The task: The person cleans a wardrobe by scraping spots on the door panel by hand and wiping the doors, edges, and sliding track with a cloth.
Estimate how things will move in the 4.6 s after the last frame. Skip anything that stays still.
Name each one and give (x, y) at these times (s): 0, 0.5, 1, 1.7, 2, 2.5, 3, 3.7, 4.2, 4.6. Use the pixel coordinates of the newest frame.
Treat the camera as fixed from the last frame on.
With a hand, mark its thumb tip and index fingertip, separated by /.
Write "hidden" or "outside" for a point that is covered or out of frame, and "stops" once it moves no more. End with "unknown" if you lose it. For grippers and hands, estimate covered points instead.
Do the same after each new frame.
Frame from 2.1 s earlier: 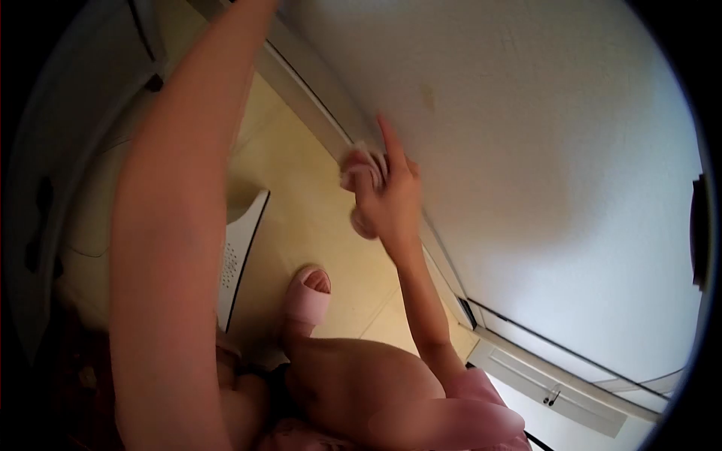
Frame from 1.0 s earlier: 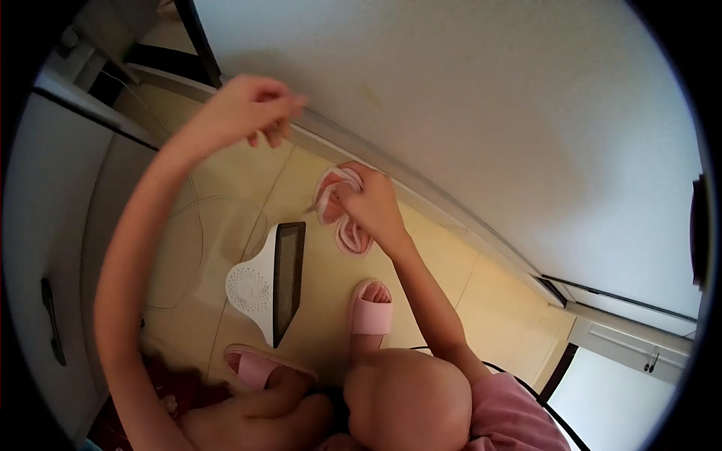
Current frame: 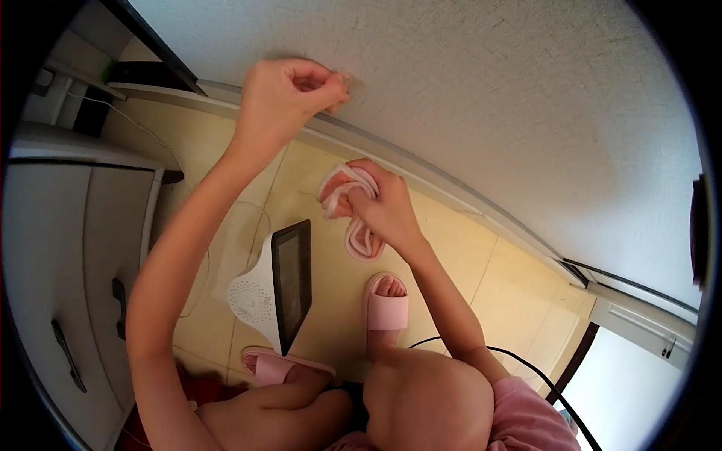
pink cleaning cloth with white trim: (351, 205) (350, 203) (347, 204) (340, 209) (334, 213) (329, 227) (298, 260) (290, 260) (284, 259) (284, 229)
left hand: (347, 81)/(337, 90) (360, 84)/(336, 94) (351, 79)/(341, 93) (344, 70)/(345, 88) (348, 72)/(348, 85) (349, 72)/(350, 87) (353, 77)/(348, 94) (352, 80)/(353, 90) (346, 79)/(347, 94) (338, 81)/(330, 94)
right hand: (355, 187)/(347, 171) (355, 187)/(347, 172) (351, 189)/(343, 176) (343, 193)/(336, 179) (335, 198)/(329, 184) (331, 213)/(323, 198) (277, 263)/(291, 233) (262, 289)/(279, 232) (242, 290)/(227, 252) (242, 280)/(218, 246)

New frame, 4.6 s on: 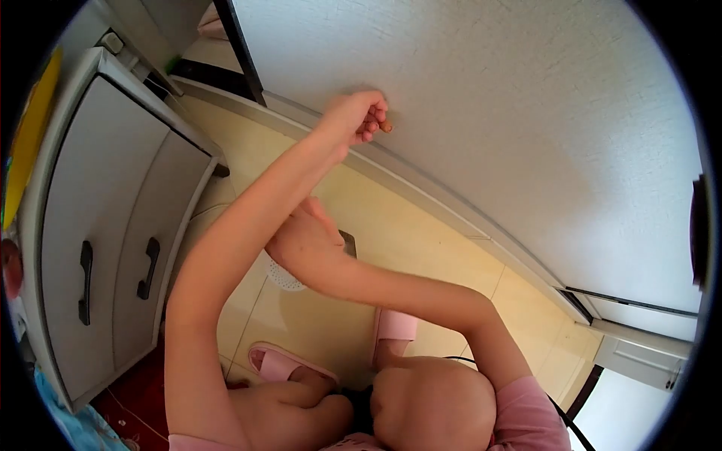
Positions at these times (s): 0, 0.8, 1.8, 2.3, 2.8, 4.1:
pink cleaning cloth with white trim: (322, 220) (329, 205) hidden hidden hidden hidden
white flared device with black panel: (293, 272) (304, 219) (296, 191) (301, 190) (296, 193) (295, 194)
left hand: (384, 104)/(377, 112) (385, 108)/(373, 115) (223, 285)/(232, 293) (144, 393)/(144, 376) unknown
right hand: (276, 259)/(261, 223) (321, 215)/(309, 182) (324, 176)/(310, 157) (326, 163)/(319, 149) (323, 167)/(320, 156) (323, 167)/(321, 156)

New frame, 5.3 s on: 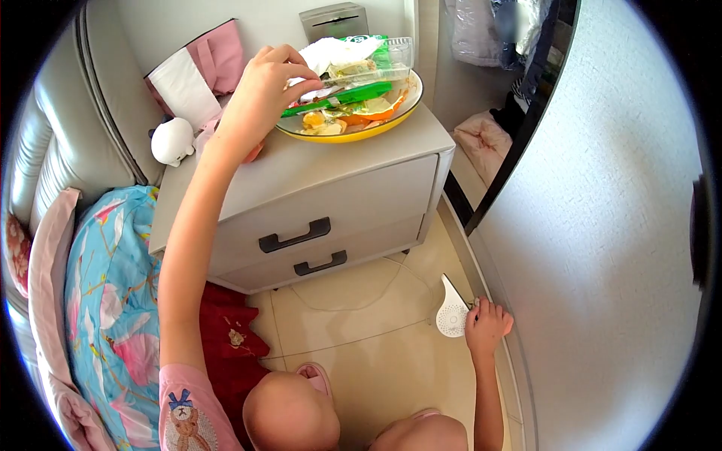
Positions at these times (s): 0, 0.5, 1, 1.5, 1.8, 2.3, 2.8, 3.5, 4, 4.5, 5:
pink cleaning cloth with white trim: hidden (482, 311) (665, 287) (493, 251) (485, 241) (514, 327) (501, 291) (530, 397) (516, 342) (519, 403) (523, 427)
white sliding wardrobe door: (604, 248) (604, 248) (604, 248) (604, 248) (604, 248) (604, 248) (604, 248) (604, 248) (604, 248) (594, 329) (596, 341)
left hand: (311, 81)/(310, 73) (530, 147)/(567, 127) (534, 169)/(506, 144) (516, 163)/(510, 151) unknown
right hand: (478, 309)/(482, 300) (478, 315)/(492, 301) (653, 270)/(683, 273) (516, 251)/(511, 236) (486, 260)/(483, 236) (508, 342)/(512, 321) (493, 303)/(496, 280) (522, 408)/(525, 389) (503, 350)/(512, 330) (508, 410)/(515, 393) (516, 437)/(523, 420)

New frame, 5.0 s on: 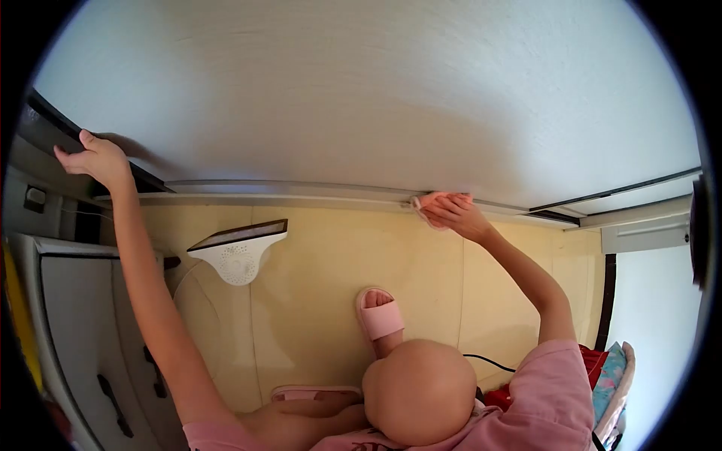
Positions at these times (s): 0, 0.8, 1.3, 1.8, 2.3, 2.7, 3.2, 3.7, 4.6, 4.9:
pink cleaning cloth with white trim: (438, 207) (263, 194) (430, 207) (320, 195) (295, 194) (416, 204) (235, 192) (369, 198) (272, 190) (355, 195)
white sliding wardrobe door: (367, 85) (277, 96) (252, 86) (271, 84) stops
left hand: (85, 126)/(58, 149) (106, 96)/(72, 90) (69, 123)/(52, 123) (65, 128)/(48, 132) (77, 123)/(56, 128) (81, 122)/(59, 124) (74, 124)/(54, 131) (77, 121)/(55, 130) (62, 134)/(44, 145) unknown
right hand: (446, 218)/(428, 205) (282, 207)/(259, 194) (435, 221)/(415, 208) (326, 216)/(304, 193) (303, 206)/(280, 190) (427, 216)/(406, 204) (246, 207)/(222, 193) (383, 221)/(361, 204) (278, 209)/(253, 190) (356, 217)/(340, 191)

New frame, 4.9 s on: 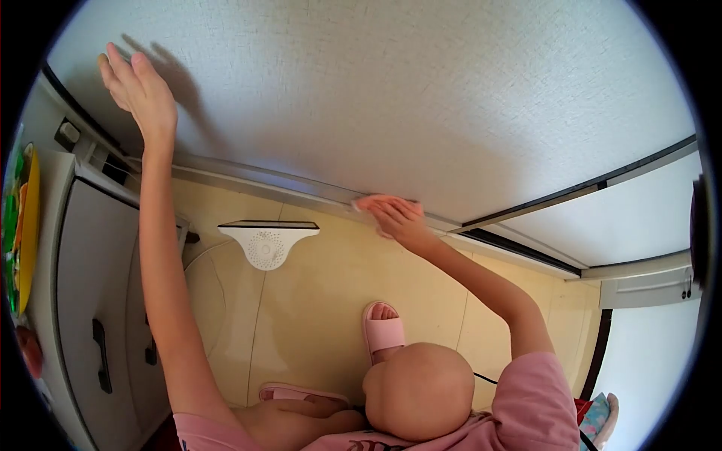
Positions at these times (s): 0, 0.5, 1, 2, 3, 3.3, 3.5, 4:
pink cleaning cloth with white trim: (386, 209) (377, 205) (365, 200) (384, 227) (567, 196) hidden hidden (401, 202)
left hand: (139, 54)/(111, 46) (154, 50)/(126, 45) (150, 53)/(119, 48) (357, 211)/(374, 204) (380, 163)/(394, 149) (336, 121)/(362, 99) (331, 103)/(340, 50) (319, 107)/(313, 39)
right hand: (383, 229)/(374, 202) (371, 221)/(356, 203) (357, 222)/(341, 204) (410, 277)/(388, 255) (598, 206)/(590, 172) unknown

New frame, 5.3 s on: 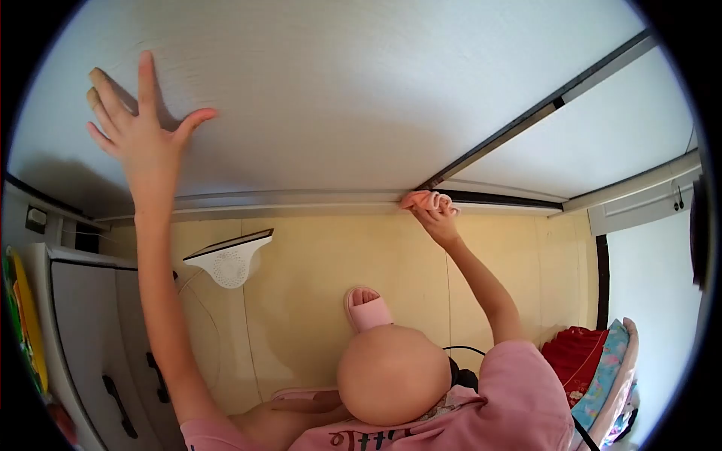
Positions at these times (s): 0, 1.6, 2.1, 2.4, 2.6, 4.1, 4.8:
pink cleaning cloth with white trim: (428, 202) (476, 210) (425, 205) (511, 213) (508, 205) (553, 211) (549, 213)
left hand: (215, 103)/(156, 46) (403, 239)/(411, 229) (431, 264)/(426, 258) (457, 243)/(458, 241) (459, 257)/(459, 257) (514, 213)/(522, 214) (513, 216)/(518, 221)
right hand: (419, 219)/(409, 207) (460, 219)/(463, 205) (415, 224)/(417, 210) (500, 218)/(503, 210) (503, 206)/(502, 203) (546, 211)/(551, 206) (542, 213)/(544, 209)

